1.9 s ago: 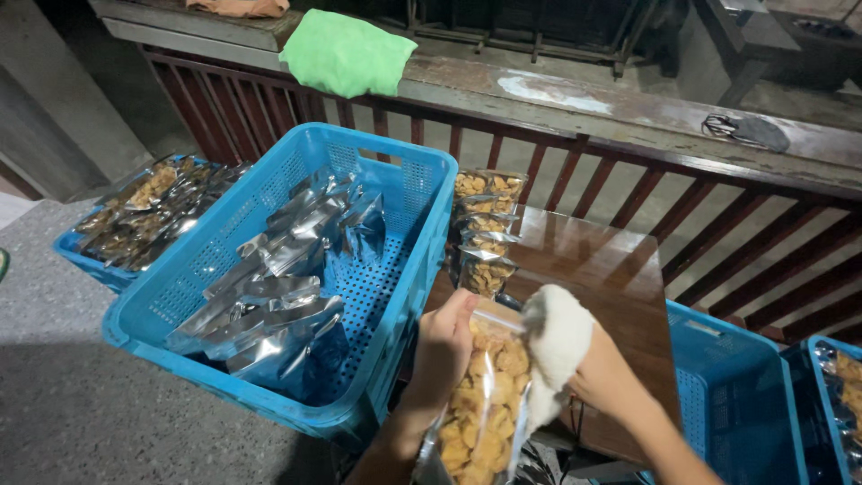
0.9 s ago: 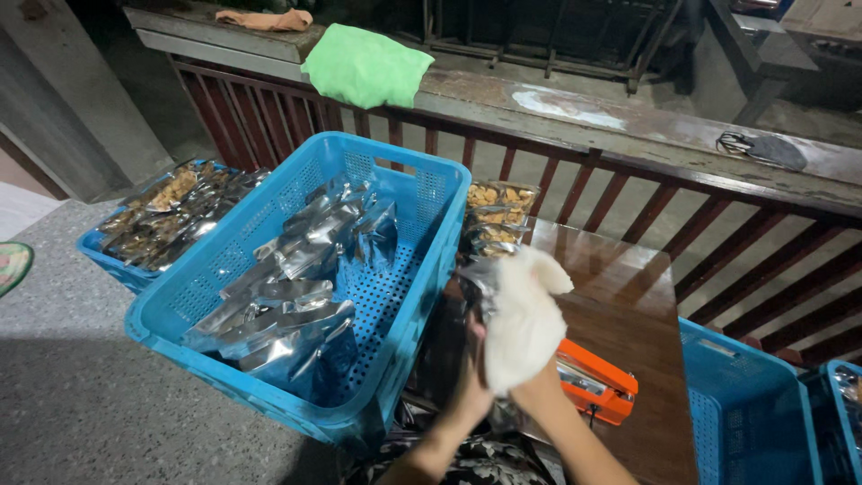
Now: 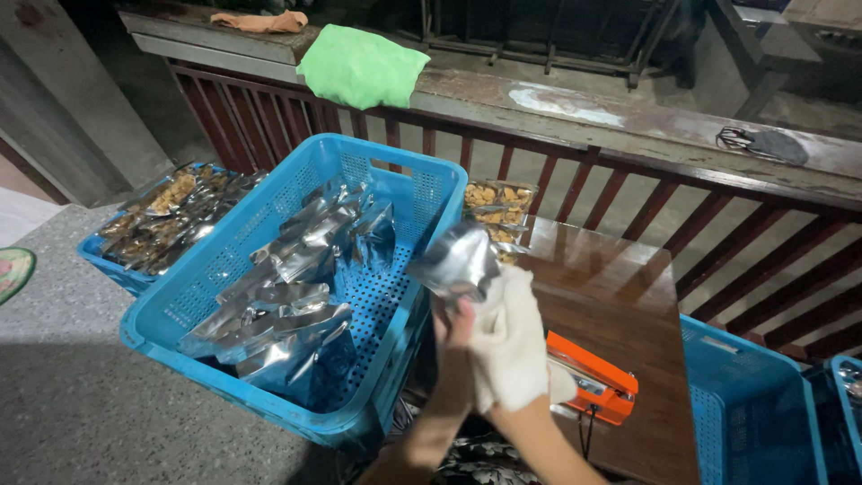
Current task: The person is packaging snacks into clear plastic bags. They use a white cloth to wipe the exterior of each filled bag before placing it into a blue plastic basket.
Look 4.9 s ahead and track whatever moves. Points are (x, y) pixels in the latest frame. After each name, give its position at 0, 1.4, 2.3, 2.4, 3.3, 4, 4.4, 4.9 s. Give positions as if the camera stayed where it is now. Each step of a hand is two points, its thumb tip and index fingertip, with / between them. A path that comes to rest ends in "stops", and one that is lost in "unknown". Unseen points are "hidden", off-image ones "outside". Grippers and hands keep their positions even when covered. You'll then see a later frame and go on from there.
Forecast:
white cloth: (513, 342) (486, 345) (529, 333) (533, 335) (525, 318) (466, 360) (524, 339) (503, 326)
clear and silver snack bag: (461, 280) (475, 275) (499, 278) (500, 284) (493, 262) (478, 266) stops
left hand: (464, 314)/(456, 279) (439, 287)/(458, 265) (477, 290)/(465, 260) (493, 301)/(469, 272) (493, 283)/(472, 264) (465, 313)/(499, 270) (352, 279)/(345, 260) (342, 263)/(334, 256)
right hand: (465, 321)/(485, 277) (465, 353)/(487, 305) (502, 293)/(492, 261) (507, 293)/(493, 266) (522, 261)/(524, 250) (508, 347)/(499, 330) (525, 298)/(517, 291) (482, 288)/(475, 279)

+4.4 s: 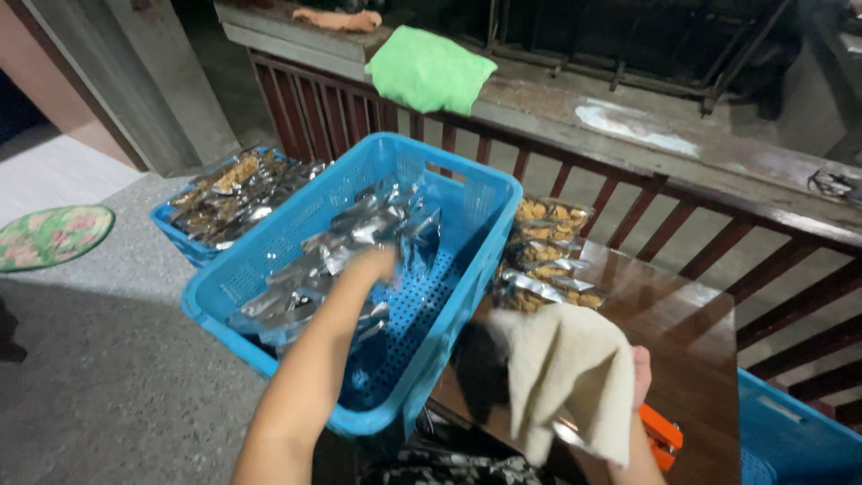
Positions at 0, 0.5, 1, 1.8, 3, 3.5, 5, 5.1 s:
white cloth: (568, 375) (549, 358) (582, 408) (590, 432) (576, 420) (563, 413) (576, 406) (578, 405)
clear and silver snack bag: hidden (376, 304) (515, 325) (522, 432) (532, 443) (524, 440) (540, 455) (543, 452)
left hand: (397, 285)/(393, 266) (392, 269)/(385, 261) (520, 276)/(509, 279) (530, 335)/(527, 353) (552, 362)/(560, 374) (536, 357)/(547, 361) (540, 363)/(545, 370) (540, 352)/(545, 364)
right hand: (575, 333)/(567, 324) (533, 316)/(525, 305) (547, 377)/(533, 366) (594, 403)/(573, 388) (581, 404)/(562, 363) (575, 400)/(569, 367) (577, 387)/(558, 351) (579, 384)/(563, 348)

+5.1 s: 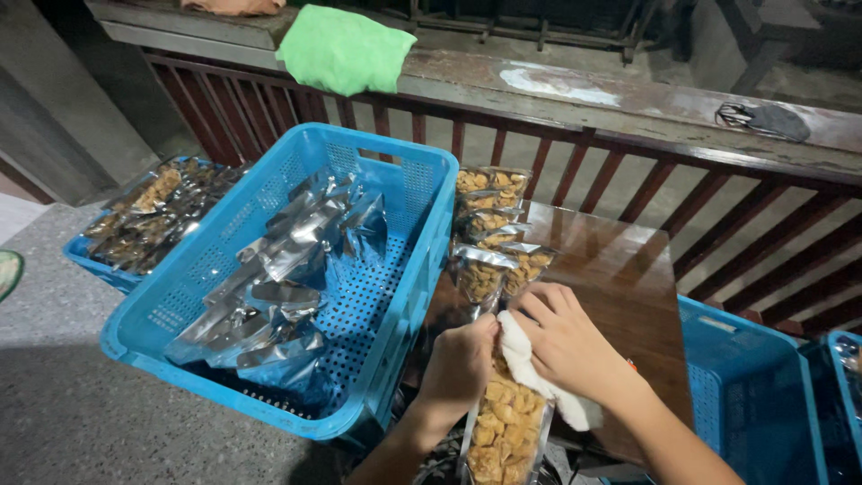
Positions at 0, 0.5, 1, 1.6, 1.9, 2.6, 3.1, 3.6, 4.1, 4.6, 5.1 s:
white cloth: (532, 366) (559, 338) (524, 362) (500, 295) (495, 353) (500, 359) (493, 368) (551, 388) (619, 357) (608, 385) (547, 334)
clear and silver snack bag: (506, 420) (501, 361) (501, 330) (474, 282) (474, 272) (477, 283) (474, 298) (521, 298) (570, 267) (550, 288) (552, 293)
left hand: (488, 324)/(496, 334) (455, 288)/(464, 288) (510, 322)/(480, 298) (470, 314)/(477, 291) (449, 281)/(464, 264) (453, 288)/(479, 272) (461, 314)/(463, 295) (506, 283)/(511, 264) (555, 244)/(551, 231) (531, 274)/(525, 256) (534, 289)/(532, 283)
right hand: (530, 346)/(509, 315) (549, 331)/(531, 325) (517, 358)/(508, 336) (476, 319)/(495, 279) (481, 376)/(491, 331) (485, 381)/(483, 336) (470, 336)/(488, 293) (564, 339)/(579, 286) (580, 275)/(603, 281) (564, 295)/(573, 290) (577, 307)/(574, 291)

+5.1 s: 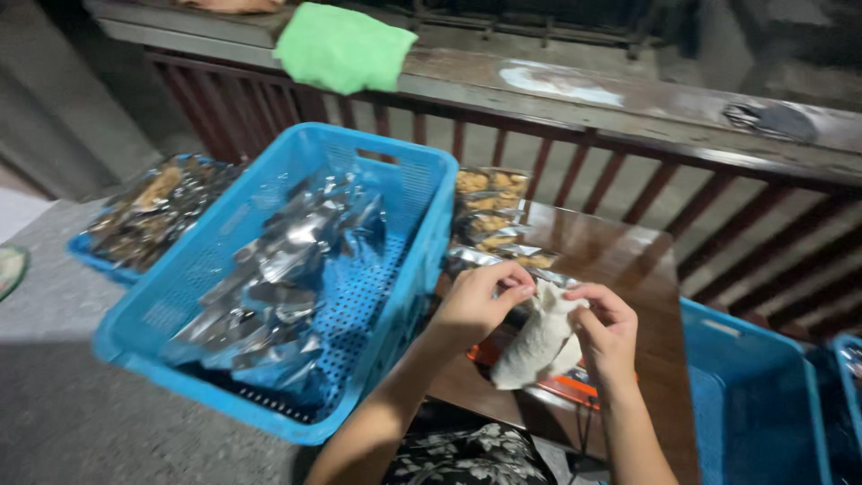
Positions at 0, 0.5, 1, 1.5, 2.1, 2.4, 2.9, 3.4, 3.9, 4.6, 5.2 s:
white cloth: (541, 337) (433, 317) (507, 347) (516, 349) (529, 330) (495, 434) (542, 408) (595, 350) (541, 409) (532, 410) (527, 404)
clear and silver snack bag: (364, 229) (364, 229) (360, 234) (380, 249) (486, 308) (500, 363) (488, 391) (504, 410) (498, 432) (497, 420) (496, 407)
left hand: (529, 291)/(527, 285) (430, 242)/(426, 237) (356, 222)/(334, 226) (373, 204)/(372, 210) (548, 341)/(525, 329) (490, 321)/(477, 315) (486, 321)/(472, 301) (514, 335)/(504, 329) (525, 357)/(522, 342) (513, 346)/(522, 350) (500, 342)/(509, 343)
right hand: (573, 310)/(570, 294) (475, 312)/(465, 310) (543, 293)/(507, 282) (527, 309)/(506, 287) (511, 347)/(513, 308) (537, 368)/(530, 346) (583, 369)/(564, 351) (617, 360)/(608, 344) (547, 377)/(556, 341) (549, 378)/(548, 341) (548, 373)/(549, 336)

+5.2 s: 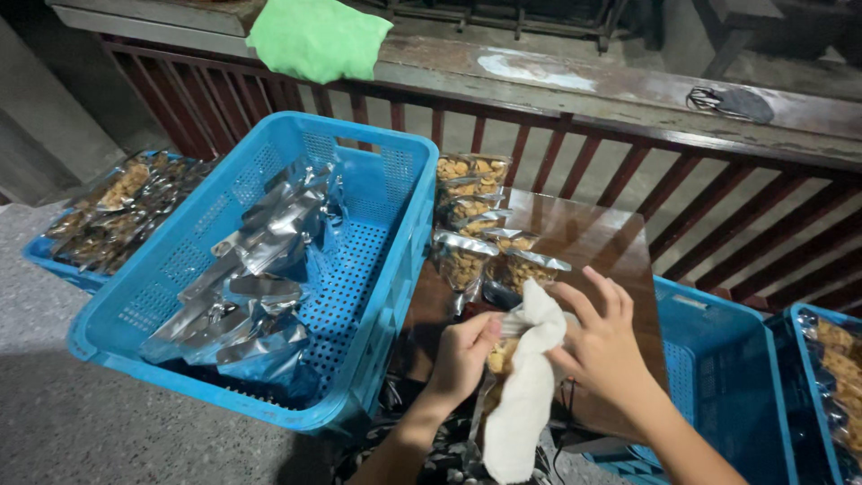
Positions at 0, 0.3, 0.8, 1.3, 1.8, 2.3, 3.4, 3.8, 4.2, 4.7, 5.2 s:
white cloth: (525, 380) (542, 372) (534, 370) (557, 380) (550, 383) (466, 428) (481, 345) (507, 319) (511, 393) (573, 334) (544, 333)
clear and silver snack bag: (496, 384) (502, 385) (504, 409) (503, 402) (488, 394) (496, 326) (442, 270) (464, 269) (452, 266) (540, 254) (503, 276)
left hand: (498, 321)/(506, 323) (497, 314)/(505, 315) (501, 318)/(510, 317) (485, 313)/(488, 327) (471, 301)/(474, 319) (445, 238)/(453, 229) (434, 299)/(428, 267) (466, 317)/(452, 280) (482, 296)/(434, 255) (531, 270)/(519, 221) (491, 275)/(488, 259)
right hand: (544, 349)/(545, 314) (577, 334)/(568, 316) (518, 330)/(524, 314) (563, 349)/(554, 325) (547, 342)/(544, 327) (536, 388)/(507, 350) (476, 365)/(486, 312) (479, 325)/(494, 271) (520, 372)/(528, 323) (563, 282)/(553, 228) (523, 286)/(514, 259)

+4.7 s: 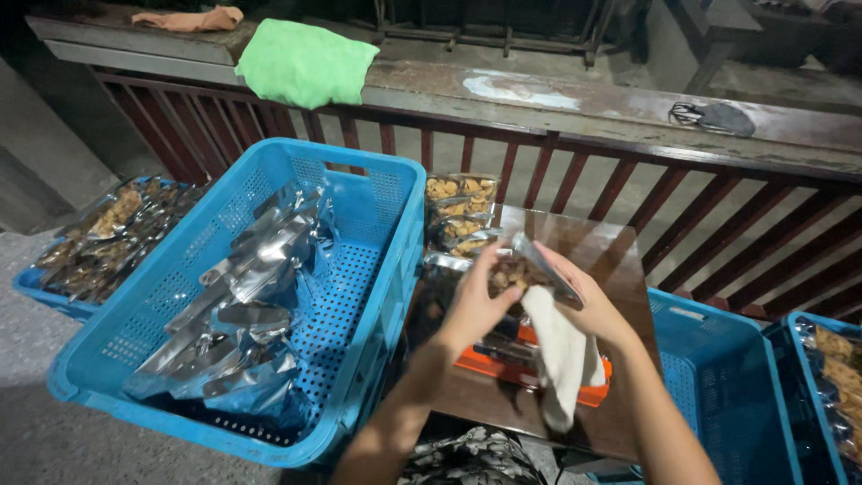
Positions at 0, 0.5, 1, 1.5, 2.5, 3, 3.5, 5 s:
white cloth: (563, 353) (536, 349) (536, 351) (472, 367) (455, 395) (479, 394) (559, 398) (526, 358)
clear and silver snack bag: (525, 273) (493, 293) (490, 291) (472, 298) stops
clear and silver snack bag: hidden hidden hidden hidden (262, 294) (281, 301) (496, 389) (469, 451)
left hand: (518, 289)/(503, 241) (481, 292)/(477, 276) (478, 292)/(462, 274) (477, 321)/(482, 317) (278, 300)/(245, 272) (293, 254)/(284, 265) (505, 362)/(493, 363) (492, 348)/(495, 342)
right hand: (551, 299)/(538, 246) (513, 302)/(502, 275) (535, 295)/(537, 284) (494, 373)/(481, 351) (388, 409)/(380, 373) (431, 388)/(424, 346) (515, 400)/(510, 360) (505, 372)/(516, 340)

